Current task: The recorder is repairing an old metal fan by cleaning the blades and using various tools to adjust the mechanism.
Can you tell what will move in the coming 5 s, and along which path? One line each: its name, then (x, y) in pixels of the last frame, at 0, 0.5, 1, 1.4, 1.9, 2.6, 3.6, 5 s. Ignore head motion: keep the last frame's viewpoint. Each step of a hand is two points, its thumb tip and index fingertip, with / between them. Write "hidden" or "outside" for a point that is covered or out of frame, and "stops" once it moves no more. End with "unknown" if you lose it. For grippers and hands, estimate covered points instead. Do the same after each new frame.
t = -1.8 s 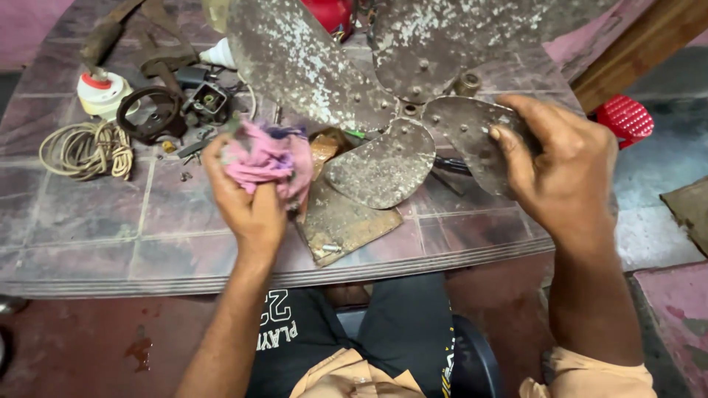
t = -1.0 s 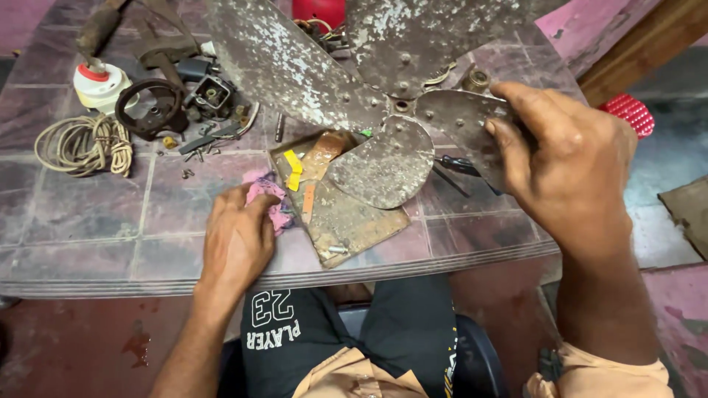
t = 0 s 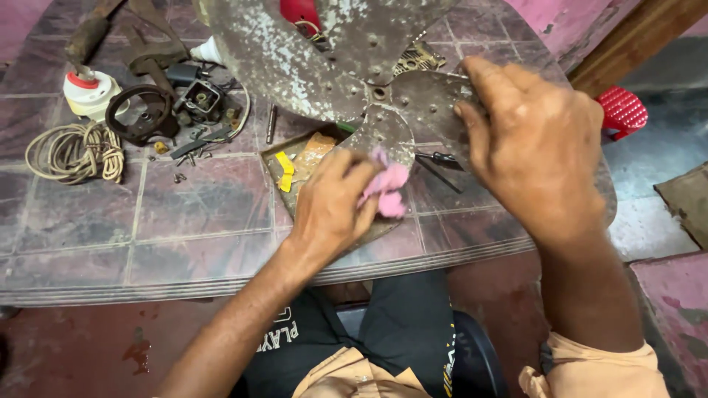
four-blade metal fan propeller: (378, 93) (395, 84) (394, 86) (409, 89) (374, 80) (359, 115) (356, 104) (367, 82)
pink cloth rag: (384, 185) (400, 195) (390, 190) (323, 173) (263, 165) (329, 189) (372, 164) (360, 148)
left hand: (374, 201)/(381, 175) (392, 214)/(405, 188) (386, 194)/(395, 171) (313, 187)/(319, 163) (270, 185)/(248, 156) (313, 195)/(320, 172) (366, 182)/(370, 149) (358, 163)/(368, 143)
right hand: (462, 106)/(470, 61) (473, 95)/(482, 59) (475, 99)/(483, 61) (500, 100)/(517, 75) (396, 140)/(399, 125) (451, 180)/(433, 158) (486, 153)/(501, 149) (489, 143)/(498, 144)

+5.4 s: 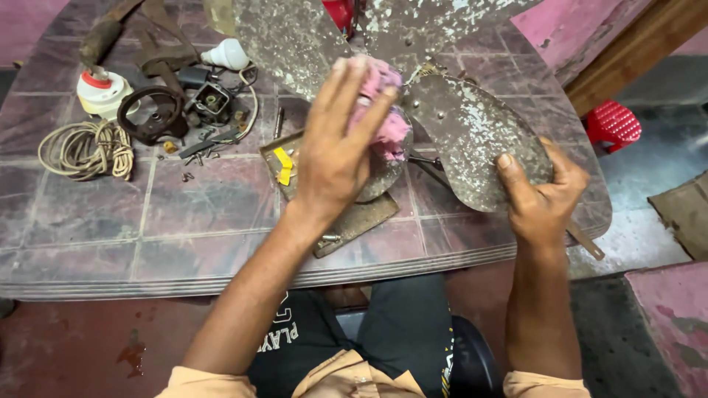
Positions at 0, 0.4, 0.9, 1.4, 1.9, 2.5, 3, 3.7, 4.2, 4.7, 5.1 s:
four-blade metal fan propeller: (389, 80) (466, 32) (415, 66) (416, 76) (451, 49) (365, 123) (333, 106) (287, 135) (209, 178) (215, 179) (257, 132)
pink cloth rag: (378, 107) (269, 137) (278, 131) (337, 147) (352, 203) (312, 267) (357, 278) (407, 92) (382, 94) (406, 159) (419, 176)
left hand: (364, 130)/(385, 94) (260, 140)/(264, 113) (255, 119)/(256, 97) (347, 152)/(312, 98) (344, 210)/(306, 145) (343, 242)/(361, 198) (365, 235)/(354, 167) (321, 278)/(307, 212) (265, 313)/(244, 254) (272, 309)/(248, 254) (307, 276)/(287, 213)
right hand: (506, 156)/(513, 148) (543, 112)/(554, 88) (489, 118)/(486, 106) (488, 130)/(490, 119) (507, 119)/(508, 103) (478, 119)/(467, 114) (362, 268)/(369, 228) (441, 108)/(425, 65) (403, 108)/(382, 86) (418, 155)/(419, 144) (422, 184)/(437, 133)

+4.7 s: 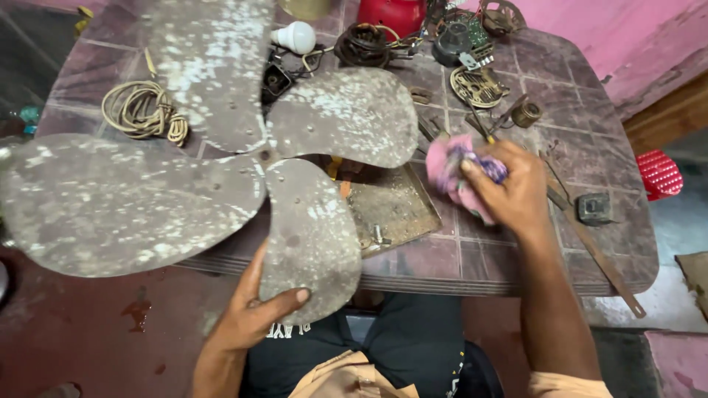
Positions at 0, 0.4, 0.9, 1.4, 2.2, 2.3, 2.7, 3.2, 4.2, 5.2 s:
four-blade metal fan propeller: (265, 156) (325, 119) (437, 124) (439, 174) (394, 159) (382, 152) (378, 158) (383, 162) (391, 175) (386, 170)
pink cloth rag: (465, 174) (481, 195) (483, 227) (483, 227) (483, 227) (483, 227) (498, 194) (397, 167) (539, 171) (497, 224)
left hand: (300, 297)/(283, 236) (347, 273)/(337, 205) (332, 209)/(361, 153) (332, 222)/(378, 182) (356, 245)/(358, 232) (343, 237)/(347, 224) (343, 242)/(341, 224) (355, 255)/(352, 241) (353, 251)/(350, 237) (349, 247)/(346, 232)
right hand: (474, 171)/(476, 159) (476, 202)/(503, 154) (676, 299)/(558, 193) (453, 277)/(463, 220) (409, 265)/(436, 222) (420, 265)/(436, 236) (493, 219)/(501, 205) (441, 187)/(413, 155) (548, 197)/(558, 169) (495, 250)/(507, 215)

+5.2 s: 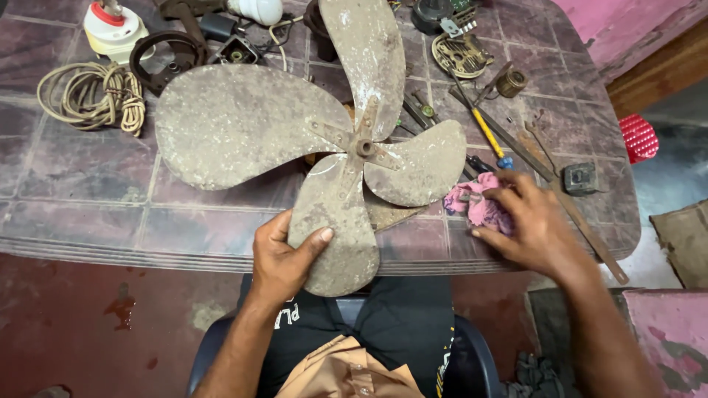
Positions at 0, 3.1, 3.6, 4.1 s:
four-blade metal fan propeller: (364, 148) hidden hidden (337, 183)
pink cloth rag: (481, 202) (505, 221) stops
shallow rusty metal tray: (385, 210) (577, 60) (597, 71) (556, 55)
right hand: (480, 228)/(492, 191) (593, 108)/(612, 88) (557, 94)/(580, 90) (555, 69)/(567, 71)

